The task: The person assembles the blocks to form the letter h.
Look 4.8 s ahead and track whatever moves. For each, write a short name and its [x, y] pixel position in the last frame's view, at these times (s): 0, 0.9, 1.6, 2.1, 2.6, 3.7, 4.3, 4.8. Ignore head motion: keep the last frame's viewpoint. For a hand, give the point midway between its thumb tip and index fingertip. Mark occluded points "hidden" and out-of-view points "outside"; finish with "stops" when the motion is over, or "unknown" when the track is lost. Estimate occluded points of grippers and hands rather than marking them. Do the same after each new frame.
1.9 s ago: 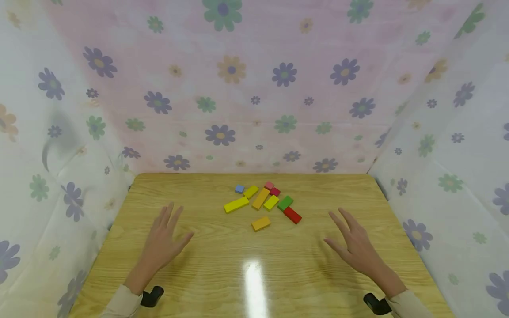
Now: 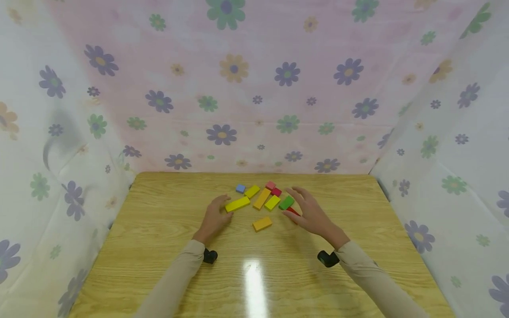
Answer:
long yellow block: [237, 204] [237, 205] [233, 228] [231, 243] [231, 254] [232, 269] stops
left hand: [236, 206] [238, 210] [238, 238] [238, 254] [238, 265] [241, 281] stops
right hand: [289, 202] [281, 196] [275, 193] [269, 192] [262, 193] [257, 194] [259, 201] [261, 204]

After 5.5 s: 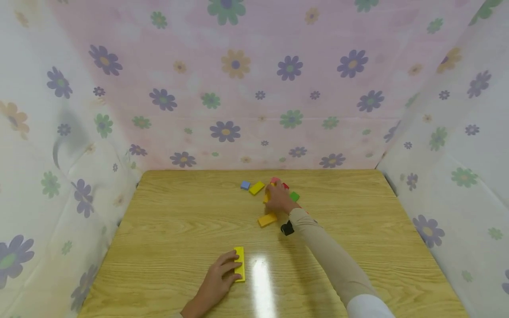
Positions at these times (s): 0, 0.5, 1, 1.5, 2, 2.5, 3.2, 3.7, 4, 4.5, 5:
long orange block: [266, 196] [267, 198] [268, 197] [269, 196] [267, 195] [258, 200] [249, 209] [244, 217] [243, 221] [240, 227] [237, 231]
right hand: [271, 201] [270, 200] [271, 197] [272, 196] [269, 196] [262, 201] [251, 210] [247, 218] [245, 222] [242, 227] [240, 232]

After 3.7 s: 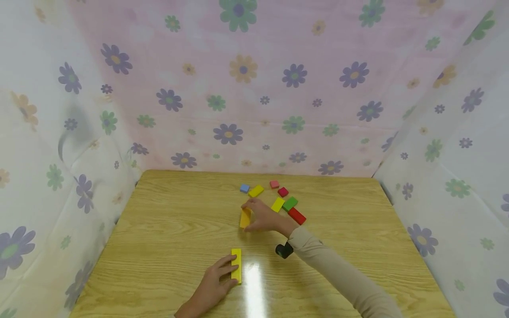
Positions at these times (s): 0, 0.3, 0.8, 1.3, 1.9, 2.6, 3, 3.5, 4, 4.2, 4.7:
long orange block: [245, 218] [243, 222] [240, 228] [237, 233] stops
left hand: [243, 276] [243, 275] [243, 275] [243, 275] [243, 276] [243, 275] [242, 269] [245, 254] stops
right hand: [247, 220] [245, 224] [242, 229] [239, 234] [238, 238] [238, 237] [239, 235] [246, 226] [259, 218] [263, 216] [273, 212]

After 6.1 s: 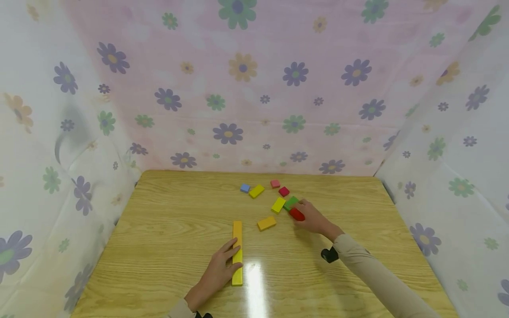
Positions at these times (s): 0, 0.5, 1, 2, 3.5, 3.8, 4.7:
red rectangular block: [297, 214] [298, 219] [297, 221] [282, 208] [259, 208] [254, 209] [242, 211]
right hand: [297, 216] [299, 221] [299, 223] [284, 210] [260, 210] [255, 211] [243, 213]

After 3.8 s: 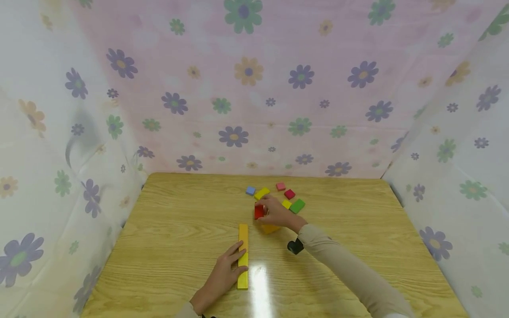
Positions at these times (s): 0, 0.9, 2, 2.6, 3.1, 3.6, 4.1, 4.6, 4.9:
red rectangular block: [259, 212] [248, 214] [243, 216] stops
right hand: [261, 214] [249, 216] [246, 219] [256, 214] [269, 210] [278, 210] [289, 209] [295, 209] [300, 209]

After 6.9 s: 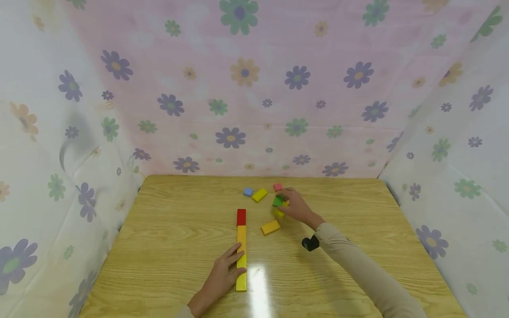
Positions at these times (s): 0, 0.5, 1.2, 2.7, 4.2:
green block: [278, 201] [268, 200] [259, 196] [241, 202] [241, 203]
right hand: [281, 202] [273, 200] [262, 199] [244, 203] [244, 206]

